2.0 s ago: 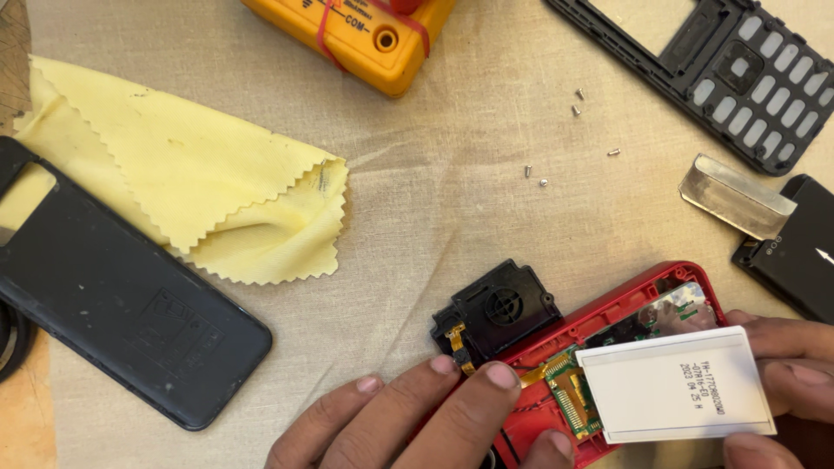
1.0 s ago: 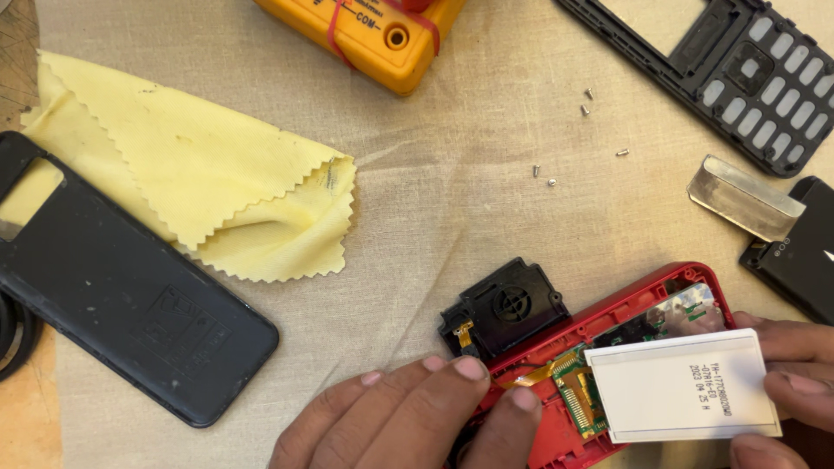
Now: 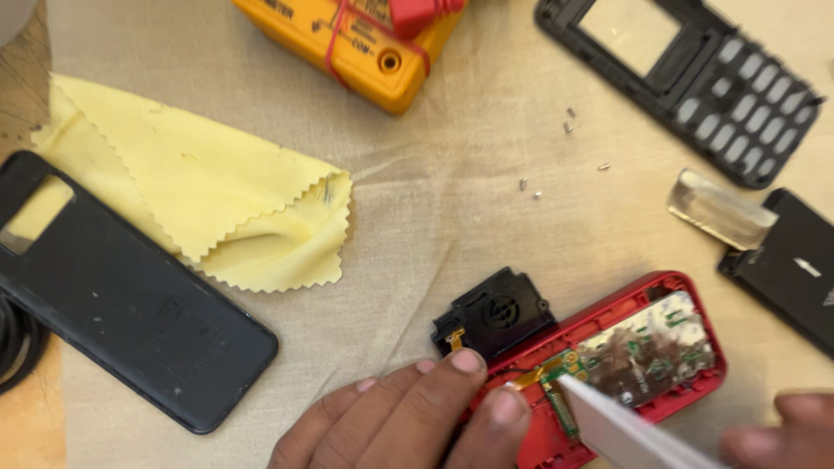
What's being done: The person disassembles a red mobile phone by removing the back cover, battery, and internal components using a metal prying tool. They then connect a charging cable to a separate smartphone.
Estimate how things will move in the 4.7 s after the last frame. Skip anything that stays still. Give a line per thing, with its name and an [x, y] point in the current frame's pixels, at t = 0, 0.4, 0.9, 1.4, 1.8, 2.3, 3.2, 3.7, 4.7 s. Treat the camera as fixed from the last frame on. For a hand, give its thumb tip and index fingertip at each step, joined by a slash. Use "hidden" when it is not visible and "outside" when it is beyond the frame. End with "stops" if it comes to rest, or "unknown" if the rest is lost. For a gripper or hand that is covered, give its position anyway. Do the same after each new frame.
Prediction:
red phone housing: [599, 371] [572, 375] [572, 375] [571, 376] [565, 373] [534, 381] [530, 425] [526, 419] [528, 437]
phone circuit board with attached screen: [606, 369] [594, 369] [586, 371] [589, 371] [584, 364] [562, 367] [569, 431] [566, 424] [577, 449]
flat metal prying tool: [721, 211] [721, 211] [721, 211] [721, 211] [721, 211] [721, 211] [708, 365] [722, 387] [703, 343]
left hand: [504, 398]/[506, 386] [493, 395]/[497, 385] [484, 418]/[489, 404] [476, 408]/[487, 409] [465, 409]/[480, 396] [502, 437]/[461, 366] outside/[471, 410] [487, 468]/[477, 408] outside/[478, 410]
right hand: [729, 408]/[714, 386] [619, 430]/[617, 409] [565, 404]/[577, 341] [667, 423]/[664, 382] [610, 405]/[619, 336] outside [759, 377]/[762, 345] [766, 395]/[767, 357] [752, 350]/[722, 329]

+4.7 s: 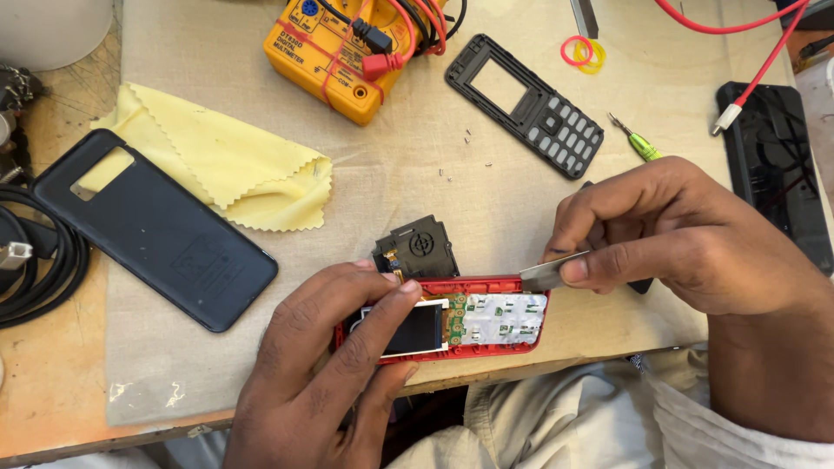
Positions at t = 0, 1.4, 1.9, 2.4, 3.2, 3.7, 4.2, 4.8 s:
red phone housing: [443, 318] [389, 250] [458, 298] [458, 307] [471, 312] [473, 314] [472, 315] [483, 329]
phone circuit board with attached screen: [472, 320] [397, 247] [483, 292] [486, 302] [496, 308] [497, 308] [493, 309] [504, 325]
flat metal prying tool: [551, 272] [612, 275] stops
tape-wrapped tweezers: hidden outside hidden hidden [699, 306] [667, 287] [693, 313] [691, 304]
left hand: [414, 367]/[411, 294] [408, 276]/[397, 205] [485, 340]/[483, 249] [495, 347]/[491, 254] [505, 358]/[493, 265] [505, 360]/[488, 265] [501, 362]/[488, 266] [517, 383]/[501, 278]
right hand: [581, 278]/[565, 268] outside unknown

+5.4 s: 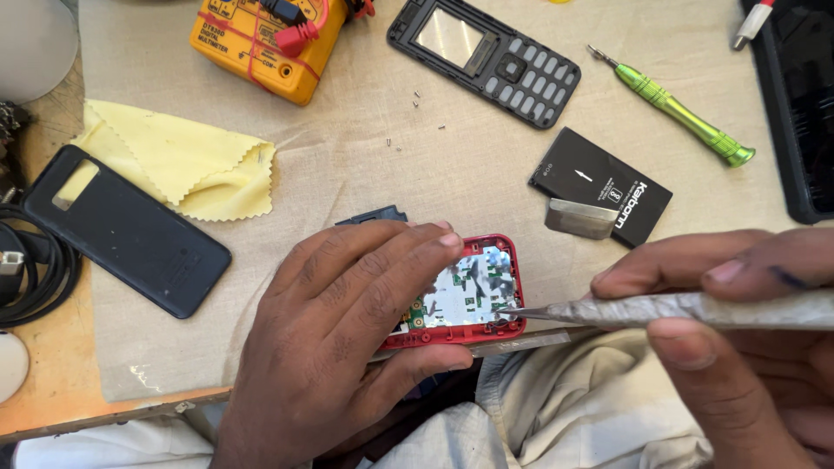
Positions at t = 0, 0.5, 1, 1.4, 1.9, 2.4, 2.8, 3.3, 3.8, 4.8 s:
red phone housing: [433, 297] [419, 294] [415, 301] [417, 299] [417, 279] [445, 282] [419, 283] [406, 273] [416, 263] [338, 301]
phone circuit board with attached screen: [456, 293] [446, 289] [442, 300] [444, 298] [437, 276] [451, 270] [428, 238] [413, 190] [382, 182] [352, 163]
tape-wrapped tweezers: [684, 310] [673, 296] [677, 321] [599, 333] [532, 308] [528, 315] [525, 314] [523, 312] [524, 299] [561, 271]
black speaker module: hidden hidden hidden hidden hidden hidden hidden [399, 235] [391, 229] [371, 215]
left hand: [472, 362]/[442, 237] [468, 364]/[430, 237] [461, 368]/[439, 261] [464, 362]/[442, 256] [441, 324]/[438, 243] [425, 303]/[434, 254] [406, 259]/[411, 235] [389, 165]/[398, 189] [335, 173]/[368, 175] [311, 165]/[345, 150]
right hand: [669, 297]/[731, 260] [707, 312]/[720, 302] [694, 321]/[716, 297] [580, 332]/[571, 290] [506, 311]/[513, 275] [501, 314]/[505, 279] [502, 314]/[512, 280] [478, 318]/[496, 283] [480, 302]/[516, 286] [525, 269]/[556, 243]

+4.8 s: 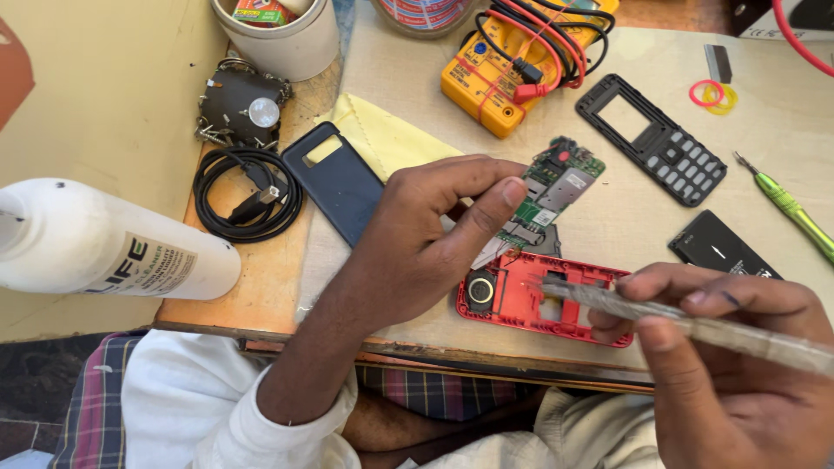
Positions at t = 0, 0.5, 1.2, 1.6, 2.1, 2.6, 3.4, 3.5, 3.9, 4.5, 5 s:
phone circuit board with attached screen: [545, 198] [556, 202] [510, 192] [498, 189] [495, 188] [498, 186] stops
tape-wrapped tweezers: [697, 328] [656, 344] [653, 400] [629, 413] [619, 415] [673, 371] [635, 392] [639, 409] [634, 420] [621, 423] [625, 411]
left hand: [520, 192]/[532, 186] [528, 199]/[538, 189] [499, 252]/[527, 205] [479, 366]/[509, 209] [483, 360]/[504, 204] [484, 361]/[510, 203] [495, 358]/[516, 199] [497, 359]/[516, 201] [494, 362]/[508, 203] stops
right hand: [661, 319]/[696, 304] [586, 338]/[632, 303] [592, 376]/[640, 358] [564, 366]/[605, 366] [589, 384]/[624, 382] [628, 352]/[689, 346] [559, 333]/[600, 353] [564, 343]/[605, 364] [598, 365]/[634, 395] [602, 386]/[635, 417] [638, 384]/[695, 406]

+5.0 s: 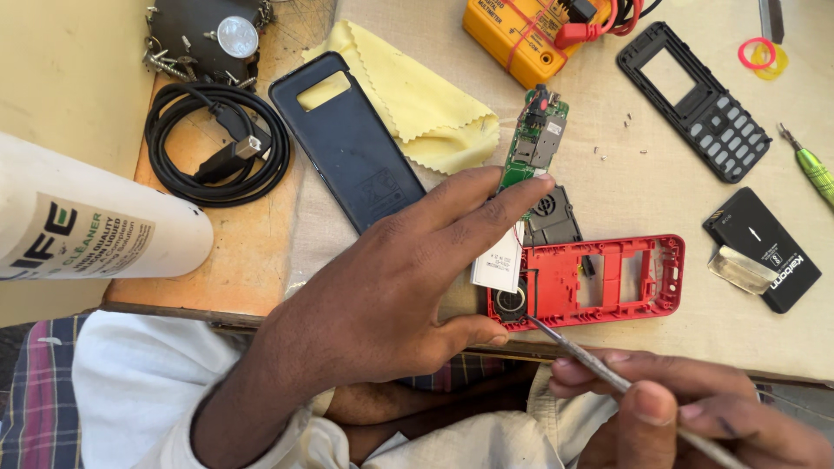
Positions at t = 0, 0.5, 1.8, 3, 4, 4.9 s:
red phone housing: [585, 281] [588, 282] [597, 285] [600, 293] [595, 297] [546, 303]
tape-wrapped tweezers: [639, 395] [664, 385] [693, 383] [658, 323] [641, 323] [634, 335]
left hand: [501, 345]/[544, 170] [498, 345]/[543, 173] [491, 343]/[536, 176] [490, 340]/[542, 172] [477, 336]/[529, 176] [508, 310]/[533, 155]
right hand: [656, 369]/[712, 391] [666, 364]/[683, 374] [614, 338]/[647, 334] [650, 306]/[653, 312] [666, 302]/[657, 301] [584, 336]/[592, 303]

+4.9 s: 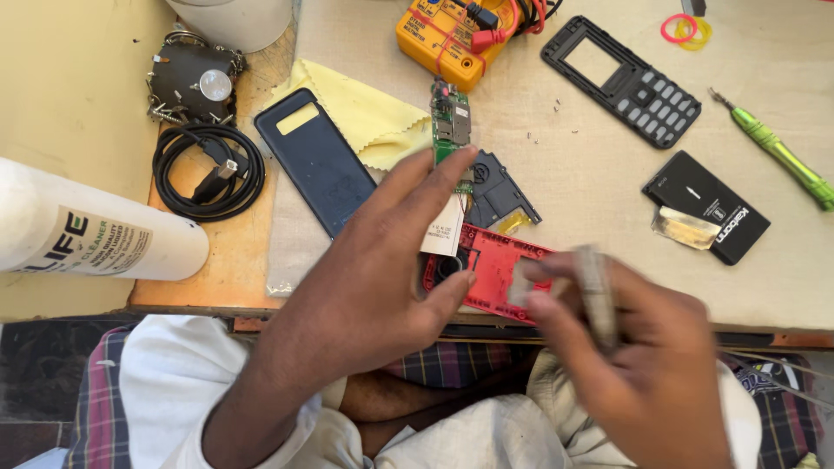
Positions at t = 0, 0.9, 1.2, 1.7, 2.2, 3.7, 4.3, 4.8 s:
red phone housing: [502, 274] [480, 276] [501, 270] [562, 245] [699, 53] [736, 59] stops
phone circuit board with attached screen: [452, 133] [434, 142] [430, 120] [406, 111] [428, 127] [454, 115] [460, 76] [549, 173]
tape-wrapped tweezers: [596, 297] [518, 296] [522, 306] [578, 292] [782, 61] [483, 223] [613, 153] [641, 172]
black speaker module: [499, 193] [495, 197] [492, 189] [489, 187] [488, 191] [540, 133] [540, 133] [549, 113]
left hand: [469, 283]/[464, 142] [444, 244]/[452, 137] [446, 211]/[446, 122] [428, 166]/[431, 112] [438, 175]/[446, 120] [465, 140]/[466, 107] [468, 140]/[477, 100] [492, 198]/[564, 127]
right hand: [549, 304]/[556, 273] [473, 298]/[491, 248] [486, 331]/[510, 261] [574, 304]/[573, 277] [730, 96]/[769, 75] [461, 231]/[487, 198] [579, 165]/[608, 118] [585, 170]/[582, 130]

